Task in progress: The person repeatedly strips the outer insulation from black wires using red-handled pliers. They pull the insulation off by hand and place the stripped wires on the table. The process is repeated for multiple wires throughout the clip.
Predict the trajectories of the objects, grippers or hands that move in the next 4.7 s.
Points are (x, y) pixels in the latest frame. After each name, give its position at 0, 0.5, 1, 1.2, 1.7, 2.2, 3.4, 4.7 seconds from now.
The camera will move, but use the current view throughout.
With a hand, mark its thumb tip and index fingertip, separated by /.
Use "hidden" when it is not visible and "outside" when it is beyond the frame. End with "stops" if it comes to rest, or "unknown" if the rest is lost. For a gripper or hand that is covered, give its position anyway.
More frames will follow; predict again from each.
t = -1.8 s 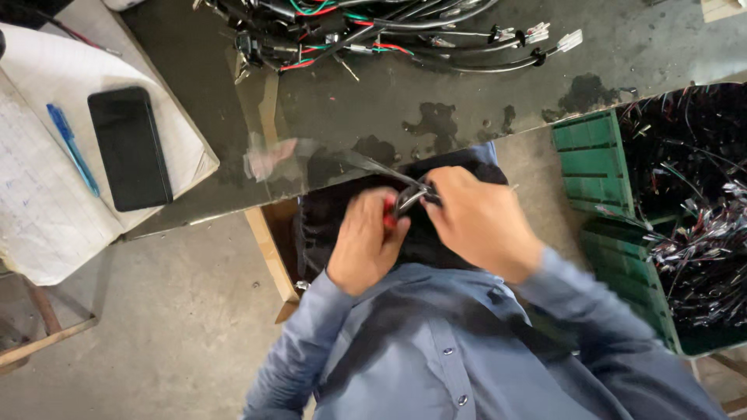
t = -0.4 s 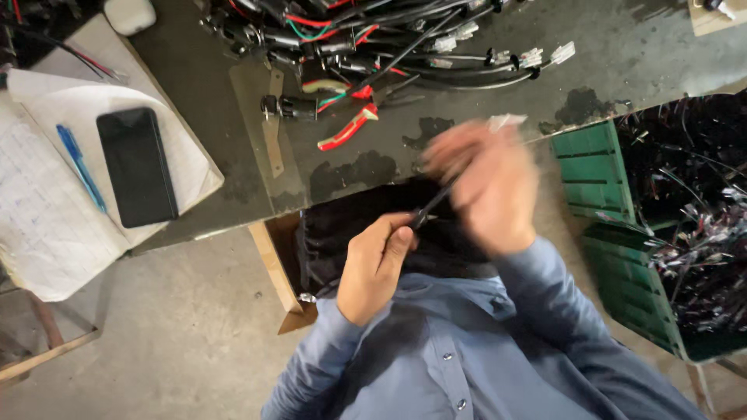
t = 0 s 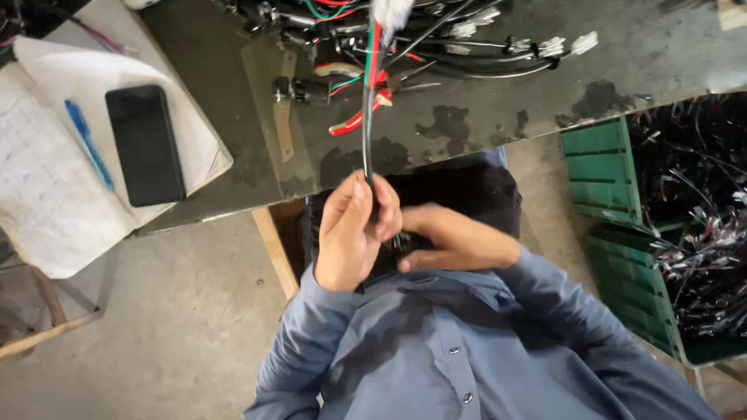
red-handled pliers: (376, 91) (376, 91) (376, 91) (376, 91) (376, 91) (376, 91) (399, 128) (441, 198)
black cable with key switch: (368, 157) (342, 169) (362, 133) (371, 136) (334, 134) (349, 134) (422, 104) (409, 124)
left hand: (363, 188)/(384, 206) (328, 200)/(356, 207) (385, 195)/(376, 167) (387, 199)/(383, 177) (371, 196)/(371, 182) (397, 205)/(387, 184) (404, 147)/(384, 98) (449, 212)/(445, 189)
right hand: (399, 253)/(392, 219) (402, 237)/(407, 214) (410, 217)/(405, 197) (407, 218)/(403, 193) (405, 219)/(401, 197) (407, 220)/(399, 194) (439, 192)/(440, 169) (460, 215)/(446, 188)

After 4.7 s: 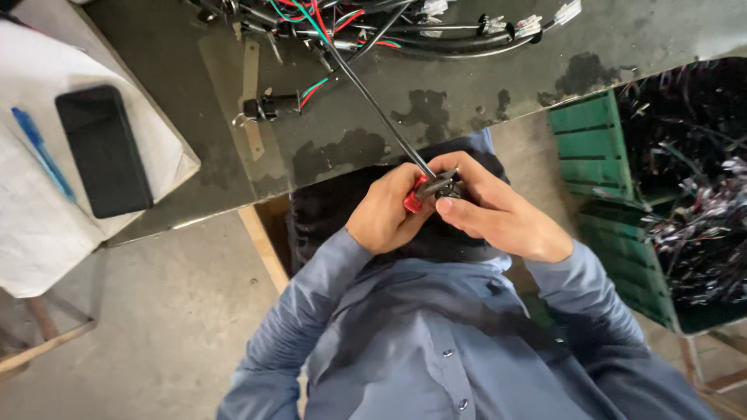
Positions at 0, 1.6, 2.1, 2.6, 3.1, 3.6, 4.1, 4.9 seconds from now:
red-handled pliers: (420, 192) (415, 199) (374, 199) (368, 92) stops
black cable with key switch: (383, 117) (358, 158) (598, 60) hidden hidden hidden hidden hidden
black cable with key switch: hidden hidden hidden hidden (432, 198) (311, 203) (306, 158) (325, 170)
left hand: (432, 204)/(427, 181) (420, 198)/(418, 176) (382, 206)/(368, 191) outside (421, 232)/(418, 213) (327, 228)/(357, 225) (383, 205)/(364, 193) (382, 225)/(351, 186)
right hand: (441, 208)/(426, 180) (443, 229)/(443, 204) (567, 84)/(564, 68) (403, 220)/(409, 189) (453, 150)/(438, 160) (394, 233)/(395, 215) (400, 223)/(393, 202) (399, 226)/(395, 197)

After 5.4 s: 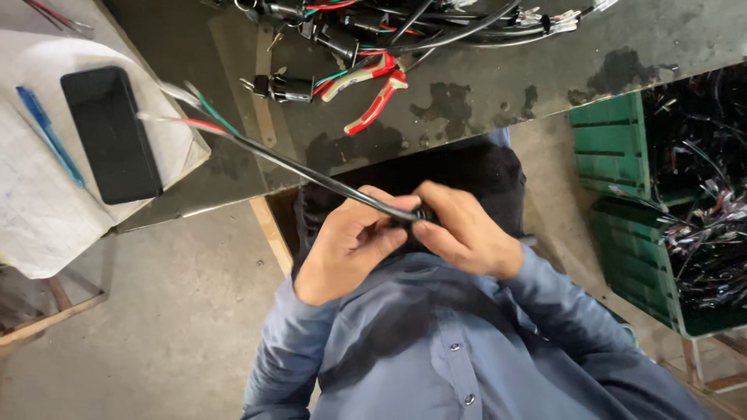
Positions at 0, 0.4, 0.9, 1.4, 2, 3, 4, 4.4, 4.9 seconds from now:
red-handled pliers: (388, 75) (388, 75) (408, 240) (408, 206) (401, 209) (413, 217) (401, 62) stops
black cable with key switch: (321, 180) (386, 133) (388, 120) (352, 154) (359, 132) (331, 201) hidden hidden hidden
black cable with key switch: hidden hidden hidden hidden hidden hidden hidden (451, 186) (468, 195)
left hand: (409, 238)/(421, 211) (420, 183)/(399, 126) (426, 254)/(418, 239) (411, 226)/(408, 198) (401, 220)/(393, 205) (422, 215)/(416, 196) (417, 13)/(411, 32) (427, 218)/(433, 211) (437, 222)/(438, 215)
right hand: (417, 228)/(420, 214) (442, 208)/(435, 184) (454, 209)/(447, 177) (425, 208)/(423, 153) (425, 198)/(425, 172) (447, 254)/(439, 222) (489, 160)/(510, 129) (436, 208)/(440, 200) (491, 143)/(488, 154)

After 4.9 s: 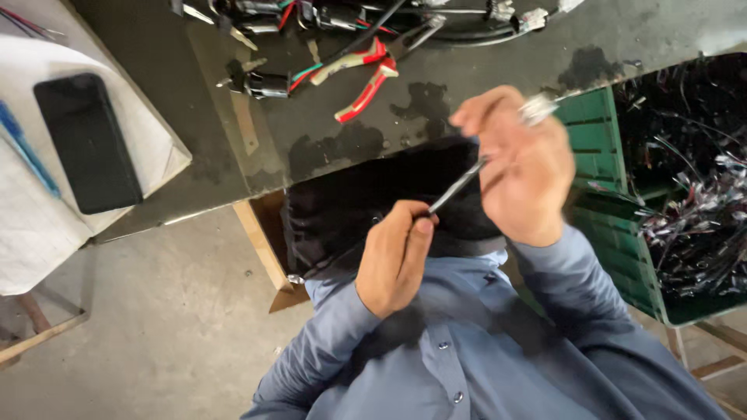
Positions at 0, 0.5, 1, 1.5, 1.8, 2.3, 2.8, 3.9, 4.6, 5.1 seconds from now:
red-handled pliers: (379, 63) (379, 63) (379, 63) (379, 63) (379, 63) (379, 63) (379, 63) (388, 53) (403, 194) (394, 207)
black cable with key switch: (453, 190) (312, 201) (396, 233) (419, 201) (320, 160) (333, 193) (385, 196) (450, 87) (356, 132) (348, 128)
left hand: (423, 219)/(424, 212) (322, 224)/(342, 211) (386, 245)/(394, 249) (396, 216)/(397, 230) (353, 197)/(358, 189) (384, 199)/(371, 175) (395, 210)/(378, 170) (407, 90)/(374, 41) (413, 214)/(405, 197) (402, 220)/(388, 214)
right hand: (473, 137)/(471, 147) (380, 219)/(388, 191) (378, 220)/(373, 201) (491, 179)/(437, 183) (385, 232)/(381, 209) (393, 209)/(389, 185) (398, 211)/(393, 188) (447, 172)/(452, 143) (427, 201)/(421, 154) (419, 189)/(413, 167)

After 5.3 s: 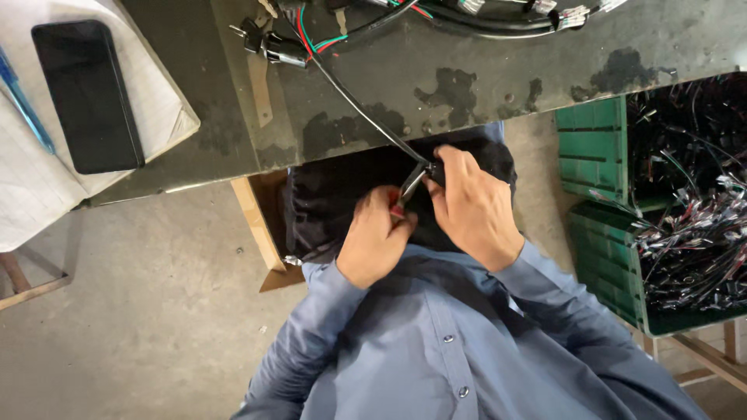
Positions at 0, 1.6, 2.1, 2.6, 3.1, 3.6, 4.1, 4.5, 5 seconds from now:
red-handled pliers: (402, 202) (396, 31) (396, 31) (396, 31) (396, 31) (396, 31) (396, 31) (396, 31) (444, 185)
black cable with key switch: (383, 20) outside (461, 172) (306, 196) (323, 141) (386, 174) (353, 111) (468, 56) (420, 107)
left hand: (417, 203)/(398, 186) (382, 19)/(376, 1) (441, 205)/(438, 177) (335, 205)/(361, 214) (391, 178)/(374, 142) (413, 187)/(403, 146) (410, 203)/(417, 187) (413, 91)/(376, 16) (433, 199)/(431, 176)

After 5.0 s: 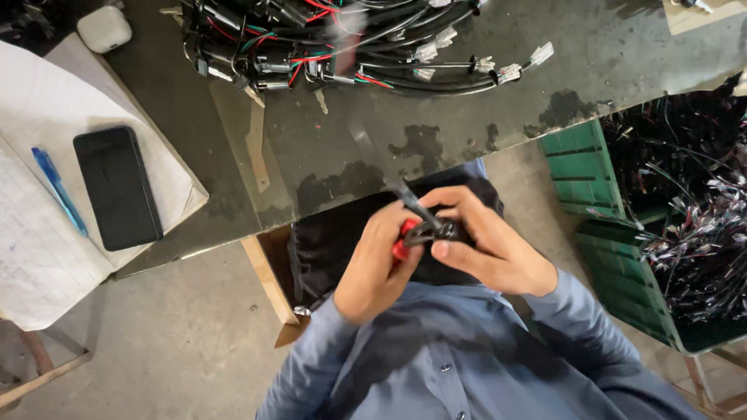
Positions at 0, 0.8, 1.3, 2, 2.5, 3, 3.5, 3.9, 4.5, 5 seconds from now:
red-handled pliers: (411, 237) (397, 236) (407, 236) (405, 239) (358, 115) stops
black cable with key switch: (391, 175) (361, 161) (372, 164) (367, 175) hidden hidden hidden hidden hidden hidden
black cable with key switch: hidden hidden hidden hidden hidden (479, 186) (412, 182) (310, 180) (349, 156) (332, 151)
left hand: (417, 249)/(412, 229) (402, 246)/(389, 236) (422, 242)/(411, 226) (416, 243)/(401, 229) (365, 52)/(366, 36) (439, 209)/(437, 196) (406, 197)/(415, 214) (328, 204)/(361, 228) (396, 210)/(388, 195) (391, 213)/(378, 196)
right hand: (435, 244)/(424, 208) (420, 221)/(415, 198) (424, 229)/(429, 205) (435, 235)/(445, 214) (471, 197)/(511, 153) (484, 173)/(475, 164) (463, 189)/(451, 167) (405, 248)/(403, 237) (409, 225)/(402, 201) (405, 228)/(398, 217)

